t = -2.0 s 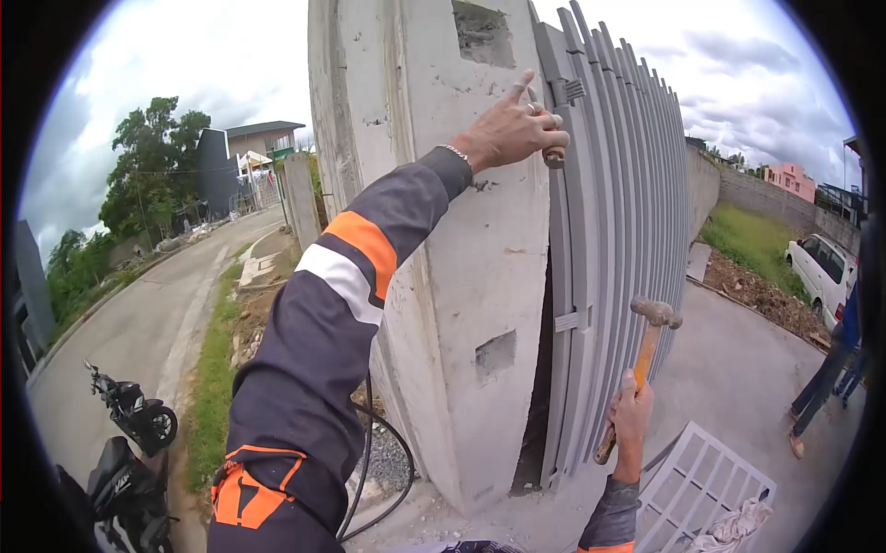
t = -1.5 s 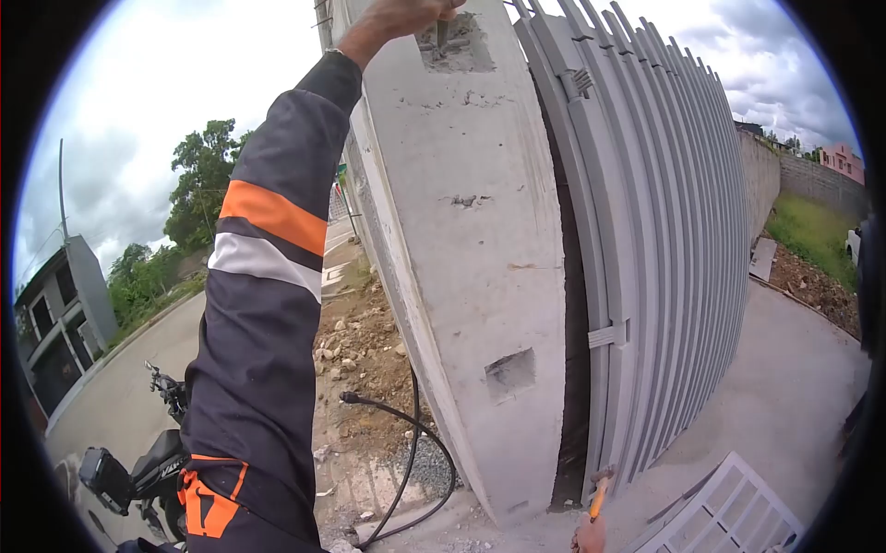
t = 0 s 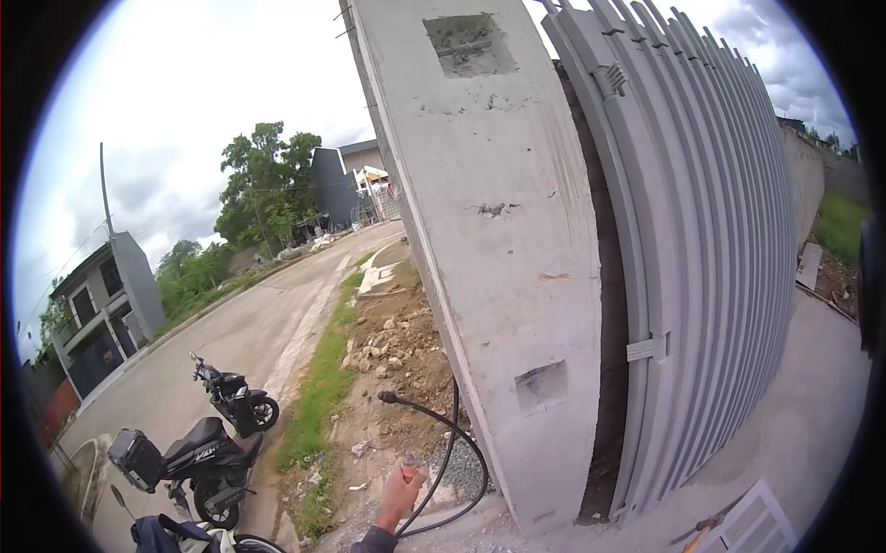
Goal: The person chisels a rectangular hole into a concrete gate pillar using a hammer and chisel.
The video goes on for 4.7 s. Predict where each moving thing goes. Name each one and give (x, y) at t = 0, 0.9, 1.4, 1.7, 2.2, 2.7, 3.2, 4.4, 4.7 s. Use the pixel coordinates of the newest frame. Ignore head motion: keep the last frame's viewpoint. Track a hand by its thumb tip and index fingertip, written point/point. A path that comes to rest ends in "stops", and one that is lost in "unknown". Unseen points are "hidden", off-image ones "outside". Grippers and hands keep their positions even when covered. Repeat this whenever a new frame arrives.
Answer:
hammer with orange handle: hidden hidden (724, 531) (715, 510) (657, 461) (603, 489) (645, 431) (685, 215) (670, 195)
steel chisel with orange grip: hidden hidden (385, 326) (374, 109) (505, 27) (474, 49) (477, 51) (561, 96) (550, 96)

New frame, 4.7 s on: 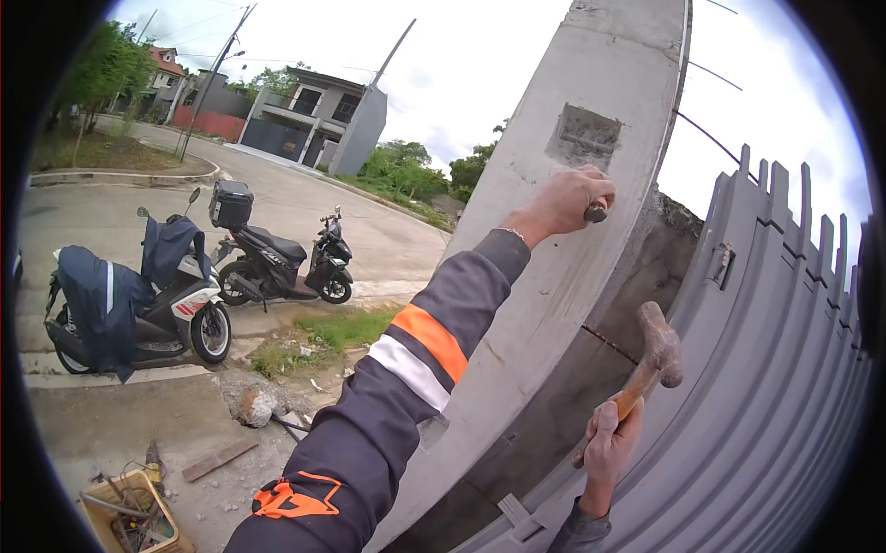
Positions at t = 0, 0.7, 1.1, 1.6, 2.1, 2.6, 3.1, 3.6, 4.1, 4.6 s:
hammer with orange handle: (634, 387) (625, 343) (507, 431) (379, 494) (304, 516) (357, 509) (380, 514) (390, 512) (407, 496) (398, 486)
steel chisel with orange grip: (594, 207) (483, 254) (263, 465) outside outside outside outside outside outside outside
left hand: (596, 205)/(602, 202) (493, 269)/(493, 261) (280, 471)/(264, 470) outside outside outside outside outside outside outside
right hand: (613, 401)/(610, 404) (602, 361)/(594, 364) (555, 299)/(566, 305) (507, 358)/(510, 354) (311, 531)/(314, 532) (360, 524)/(365, 527) (385, 531)/(390, 533) (392, 528)/(394, 529) (406, 511)/(407, 513) (400, 502)/(405, 502)

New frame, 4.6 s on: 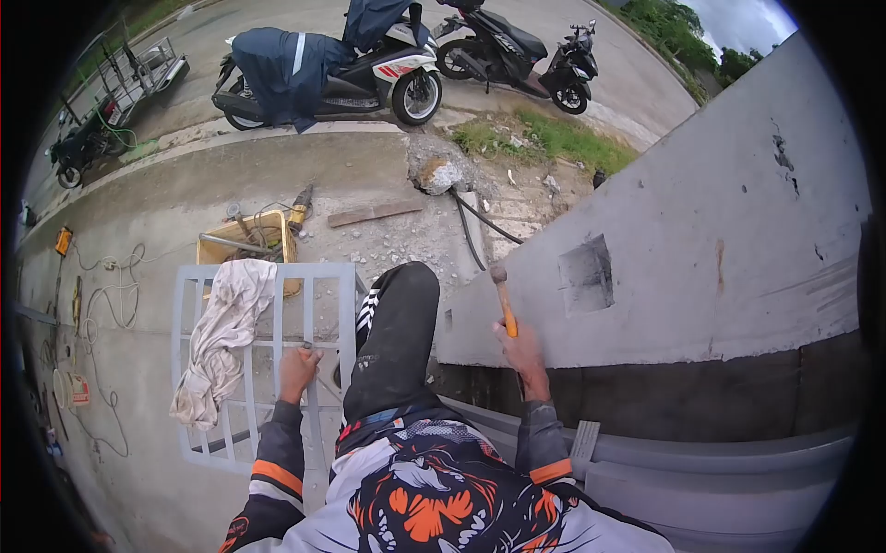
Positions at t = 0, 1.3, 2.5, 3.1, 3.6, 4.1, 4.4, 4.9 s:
hammer with orange handle: (507, 308) hidden (760, 450) hidden hidden hidden hidden hidden

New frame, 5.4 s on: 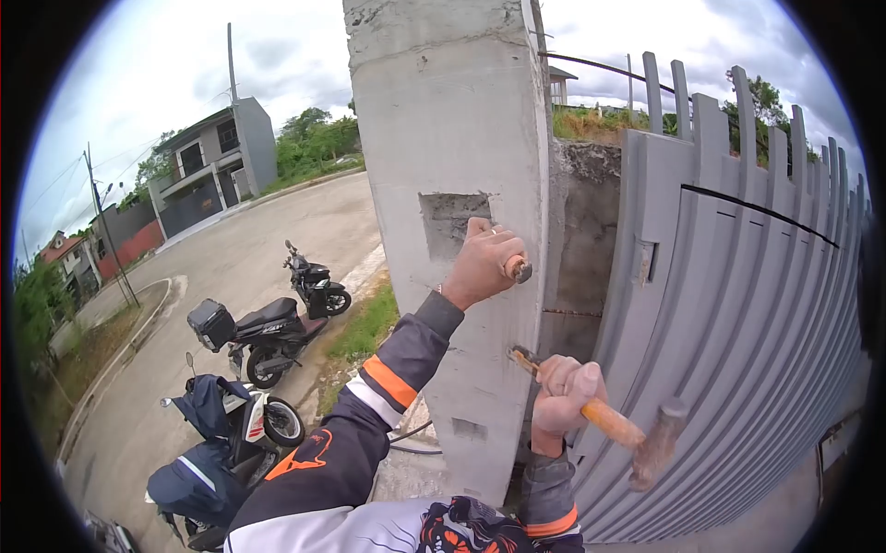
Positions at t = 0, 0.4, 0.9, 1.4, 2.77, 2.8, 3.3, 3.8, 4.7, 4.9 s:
hammer with orange handle: (606, 418) (650, 459) (535, 346) (549, 403) (565, 373) (542, 334) (572, 335) (582, 378) (583, 409) (616, 453)
steel chisel with orange grip: (514, 264) (514, 266) (514, 267) (516, 308) (511, 265) (510, 262) (522, 260) (525, 236) (510, 252) (513, 249)
left hand: (519, 261)/(515, 264) (520, 259)/(515, 263) (518, 262)/(513, 266) (523, 299)/(514, 302) (521, 257)/(514, 264) (523, 253)/(516, 259) (530, 250)/(523, 255) (534, 226)/(528, 233) (520, 235)/(511, 244) (524, 228)/(511, 242)
right hand: (600, 385)/(577, 406) (620, 376)/(594, 405) (527, 351)/(520, 376) (520, 393)/(520, 420) (532, 329)/(528, 361) (533, 331)/(531, 363) (549, 347)/(545, 375) (554, 363)/(551, 392) (556, 390)/(552, 422) (582, 371)/(563, 399)

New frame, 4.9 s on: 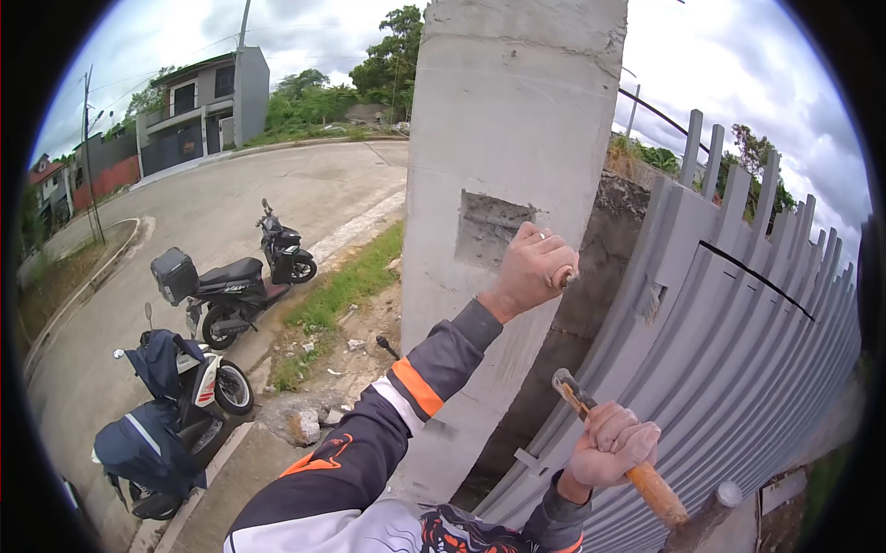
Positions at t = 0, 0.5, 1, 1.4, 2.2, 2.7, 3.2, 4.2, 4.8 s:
hammer with orange handle: (645, 478) (591, 345) (629, 360) (609, 351) (603, 344) (598, 346) (641, 395) (617, 425) (611, 427)
steel chisel with orange grip: (559, 274) (565, 269) (575, 268) (571, 266) (575, 271) (578, 268) (572, 271) (560, 283) (564, 284)
left hand: (574, 255)/(559, 267) (576, 255)/(572, 261) (589, 243)/(576, 256) (583, 254)/(573, 263) (588, 253)/(575, 264) (589, 254)/(576, 266) (584, 262)/(574, 270) (576, 276)/(567, 282) (578, 276)/(574, 279)
right hand: (626, 406)/(597, 428) (603, 356)/(587, 383) (608, 345)/(603, 374) (592, 341)/(583, 371) (616, 357)/(600, 385) (625, 360)/(608, 387) (641, 382)/(619, 408) (591, 400)/(580, 428) (590, 403)/(577, 432)

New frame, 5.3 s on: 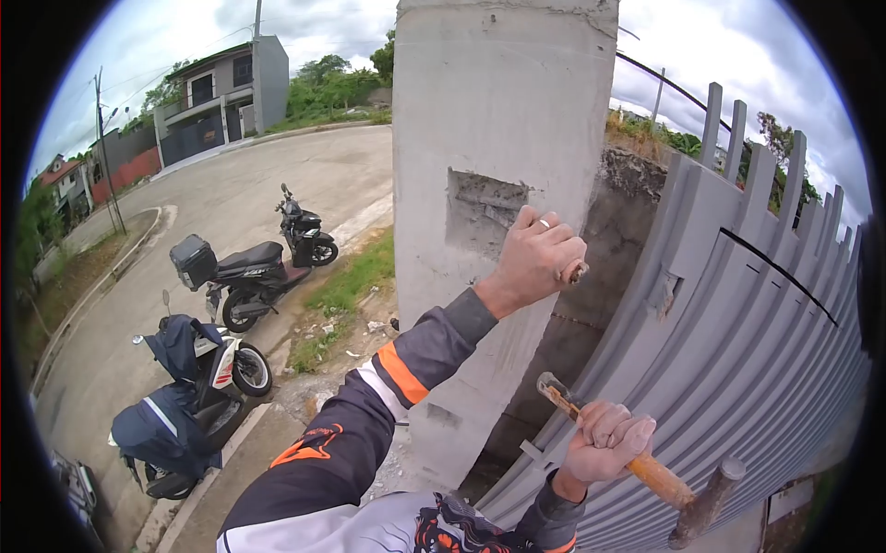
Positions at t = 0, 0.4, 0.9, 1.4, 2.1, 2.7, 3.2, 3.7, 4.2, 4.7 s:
hammer with orange handle: (648, 470) (667, 474) (621, 383) (582, 339) (594, 398) (574, 419) (612, 441) (617, 453) (580, 426) (566, 415)
steel chisel with orange grip: (565, 264) (566, 261) (567, 262) (562, 255) (539, 269) (540, 286) (537, 293) (524, 271) (539, 270) (516, 273)
left hand: (578, 252)/(570, 259) (581, 243)/(565, 257) (579, 246)/(568, 255) (578, 238)/(560, 251) (566, 256)/(543, 272) (546, 269)/(540, 275) (545, 271)/(529, 284) (542, 246)/(521, 262) (559, 250)/(533, 266) (534, 252)/(508, 269)
right hand: (633, 404)/(599, 429) (646, 394)/(611, 419) (613, 360)/(592, 385) (561, 337)/(554, 366) (569, 391)/(565, 415) (554, 407)/(550, 430) (591, 423)/(582, 448) (594, 437)/(588, 459) (554, 414)/(553, 434) (556, 383)/(544, 406)

